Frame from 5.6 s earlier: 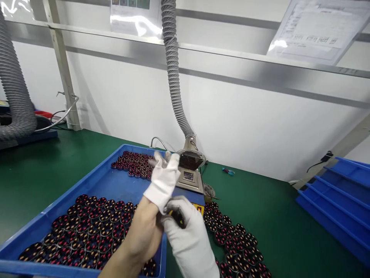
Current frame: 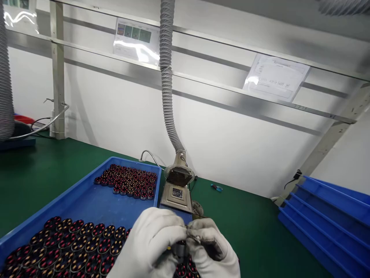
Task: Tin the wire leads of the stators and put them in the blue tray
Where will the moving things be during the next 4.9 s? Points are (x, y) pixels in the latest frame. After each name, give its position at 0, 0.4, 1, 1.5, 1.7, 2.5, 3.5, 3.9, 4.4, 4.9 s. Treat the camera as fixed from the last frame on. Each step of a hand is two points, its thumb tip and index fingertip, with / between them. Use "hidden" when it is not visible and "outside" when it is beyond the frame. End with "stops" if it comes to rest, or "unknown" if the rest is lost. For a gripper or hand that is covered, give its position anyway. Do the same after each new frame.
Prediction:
round stator with copper windings: (182, 249) (177, 235) (172, 229) (165, 234) (171, 228) (173, 229) (172, 234) (173, 230) (177, 229) (172, 232)
left hand: (178, 242)/(189, 237) (176, 239)/(182, 224) (153, 212)/(164, 210) (166, 216)/(170, 224) (164, 232)/(171, 212) (167, 233)/(171, 230) (166, 233)/(174, 233) (164, 228)/(173, 226) (166, 249)/(182, 219) (157, 214)/(161, 213)
right hand: (196, 238)/(193, 241) (183, 229)/(180, 210) (178, 227)/(171, 213) (172, 225)/(163, 215) (180, 227)/(171, 217) (176, 226)/(169, 215) (177, 231)/(172, 214) (181, 224)/(174, 213) (183, 220)/(174, 216) (181, 224)/(168, 217)

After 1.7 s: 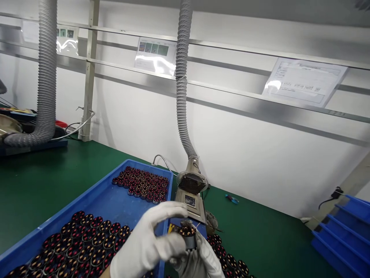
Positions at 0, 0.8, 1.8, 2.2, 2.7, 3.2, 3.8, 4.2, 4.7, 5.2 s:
round stator with copper windings: (187, 236) (190, 237) (189, 243) (190, 238) (193, 237) (189, 240) (194, 243) (192, 243) (194, 234) (192, 240)
left hand: (181, 239)/(187, 219) (184, 240)/(188, 238) (183, 241)/(192, 242) (181, 235)/(190, 234) (182, 258)/(199, 228) (175, 219)/(178, 218) (174, 227)/(176, 220) (176, 228)/(178, 232) (180, 226)/(184, 234) (174, 213)/(175, 207)
right hand: (197, 236)/(186, 224) (193, 235)/(184, 222) (194, 240)/(188, 222) (198, 233)/(190, 220) (199, 230)/(190, 223) (198, 233)/(184, 224) (205, 243)/(190, 224) (203, 239)/(192, 224) (188, 242)/(204, 226) (185, 239)/(198, 242)

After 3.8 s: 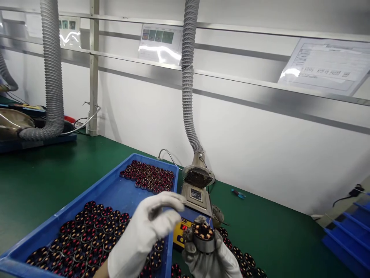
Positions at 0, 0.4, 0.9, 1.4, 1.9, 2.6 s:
round stator with copper windings: (203, 237) (201, 236) (204, 228) (202, 235) (196, 236) (189, 236)
left hand: (184, 221)/(186, 214) (186, 222)/(188, 227) (190, 220)/(195, 229) (184, 207)/(184, 201) (186, 224)/(188, 203) (188, 210)/(189, 215)
right hand: (216, 238)/(199, 219) (213, 234)/(201, 218) (198, 236)/(214, 221) (195, 233)/(209, 237) (195, 238)/(204, 238) (192, 240)/(196, 236)

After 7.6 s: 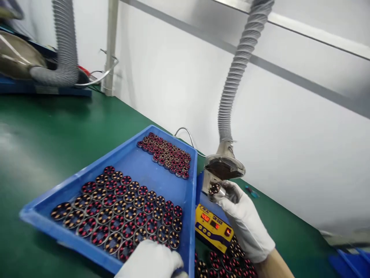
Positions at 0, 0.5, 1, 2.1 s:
round stator with copper windings: (216, 190) (142, 163) hidden hidden
right hand: (212, 191)/(216, 182) (139, 162)/(143, 162) (172, 183)/(170, 174) outside/(244, 258)

